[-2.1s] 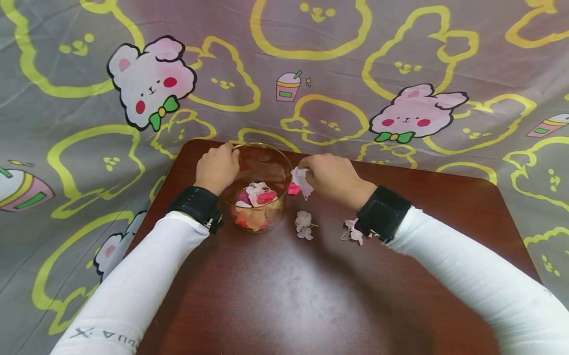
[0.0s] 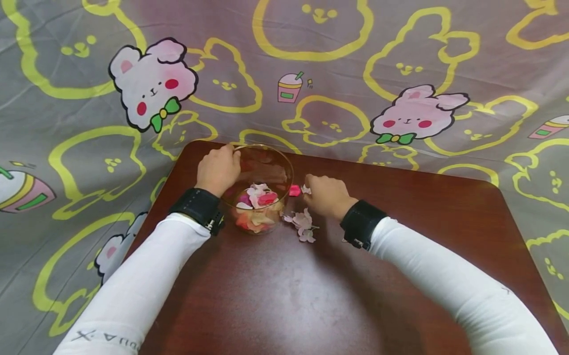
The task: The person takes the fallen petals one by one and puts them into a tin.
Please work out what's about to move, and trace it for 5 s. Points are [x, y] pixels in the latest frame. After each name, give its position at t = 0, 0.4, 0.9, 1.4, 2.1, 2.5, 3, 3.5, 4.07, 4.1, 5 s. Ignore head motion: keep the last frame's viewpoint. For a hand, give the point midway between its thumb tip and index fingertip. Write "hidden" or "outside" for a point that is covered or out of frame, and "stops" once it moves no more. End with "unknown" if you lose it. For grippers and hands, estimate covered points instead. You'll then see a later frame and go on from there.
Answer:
pale pink blossom sprig: [300, 220] [296, 219] [299, 223] [301, 217] [302, 203] [304, 191] [306, 179] [306, 165] [275, 180] [274, 181] [260, 195]
right hand: [295, 191] [293, 213] [296, 214] [298, 209] [303, 203] [305, 191] [303, 176] [302, 166] [275, 175] [274, 175] [293, 206]

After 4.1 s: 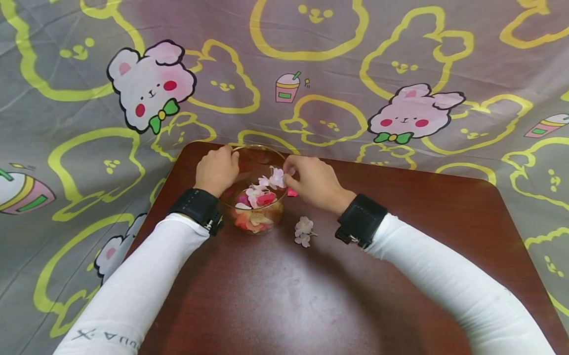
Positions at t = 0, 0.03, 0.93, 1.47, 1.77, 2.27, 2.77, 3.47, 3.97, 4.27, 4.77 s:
pale pink blossom sprig: [273, 179] [272, 180] [258, 195] hidden hidden hidden hidden hidden hidden hidden hidden
pale pink blossom sprig: [304, 232] [304, 232] [304, 232] [302, 233] [304, 233] [302, 228] [297, 201] [300, 175] [279, 172] [260, 193] [260, 193]
right hand: [273, 174] [272, 174] [291, 206] [291, 227] [293, 229] [294, 222] [290, 196] [291, 170] [271, 166] [261, 172] [281, 162]

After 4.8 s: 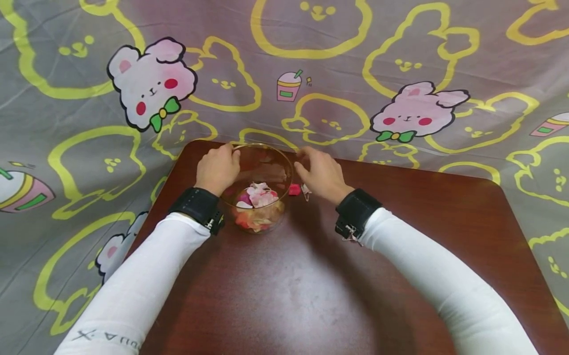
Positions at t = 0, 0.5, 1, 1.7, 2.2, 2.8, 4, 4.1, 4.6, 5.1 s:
hot pink petal: [294, 189] [294, 189] [293, 194] [298, 194] [300, 176] [291, 156] [270, 198] hidden hidden hidden
right hand: [283, 161] [279, 195] [281, 200] [287, 202] [285, 180] [277, 163] [307, 173] [315, 178] [347, 208] [352, 219]

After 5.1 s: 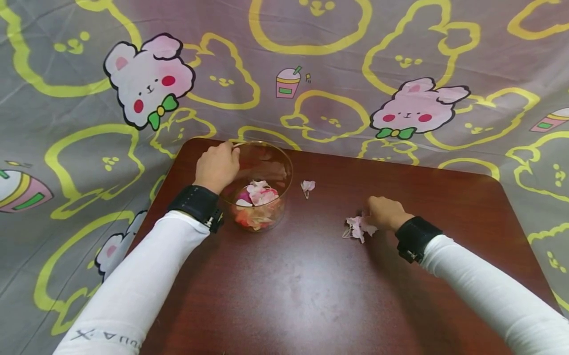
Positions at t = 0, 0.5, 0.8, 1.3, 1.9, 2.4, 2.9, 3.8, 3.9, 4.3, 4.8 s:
small pale pink blossom with stem: [308, 186] [308, 186] [308, 186] [308, 186] [308, 186] [308, 186] [308, 186] [308, 186] [308, 186] [306, 197] [306, 204]
pale pink blossom cluster: [366, 222] [369, 213] [367, 206] [353, 198] [312, 177] [291, 173] [261, 193] hidden hidden hidden hidden
right hand: [351, 217] [358, 208] [355, 199] [339, 191] [303, 173] [282, 170] [274, 167] [292, 183] [289, 188] [292, 198] [300, 203]

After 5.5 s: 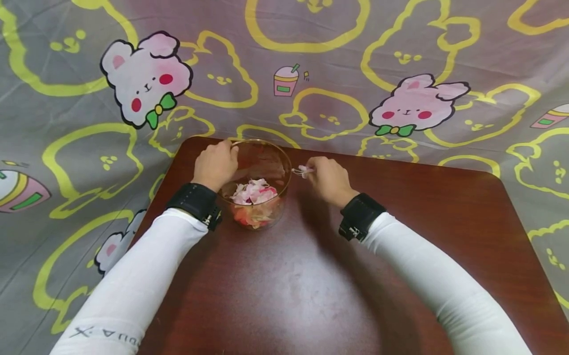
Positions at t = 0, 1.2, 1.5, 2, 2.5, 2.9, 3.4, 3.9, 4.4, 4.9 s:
small pale pink blossom with stem: [303, 171] [276, 171] [258, 188] hidden hidden hidden hidden hidden hidden hidden
pale pink blossom sprig: [375, 214] [375, 214] [375, 214] [375, 214] [375, 214] [375, 214] [375, 215] [373, 213] [354, 203] [333, 191]
right hand: [293, 174] [265, 172] [265, 173] [295, 165] [329, 187] [351, 201] [356, 210] [358, 202] [341, 195] [320, 185]

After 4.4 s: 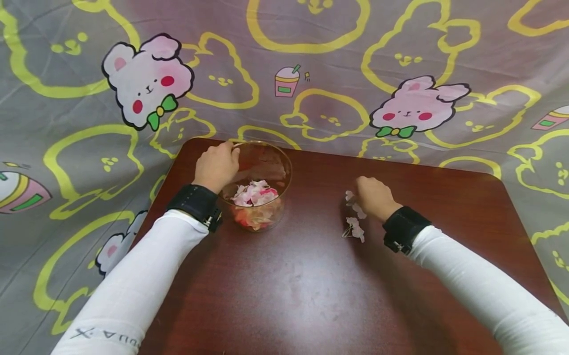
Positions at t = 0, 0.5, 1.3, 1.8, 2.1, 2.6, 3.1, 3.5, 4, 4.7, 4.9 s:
pale pink blossom sprig: [355, 204] [334, 192] [291, 179] [261, 178] [256, 192] hidden hidden hidden hidden hidden hidden
pale pink blossom with green stem: [354, 229] [354, 229] [354, 229] [354, 229] [354, 229] [354, 229] [354, 229] [354, 229] [354, 229] [346, 225] [338, 212]
right hand: [342, 196] [321, 186] [276, 172] [257, 174] [258, 177] [280, 168] [307, 182] [317, 201] [334, 222] [333, 218] [323, 210]

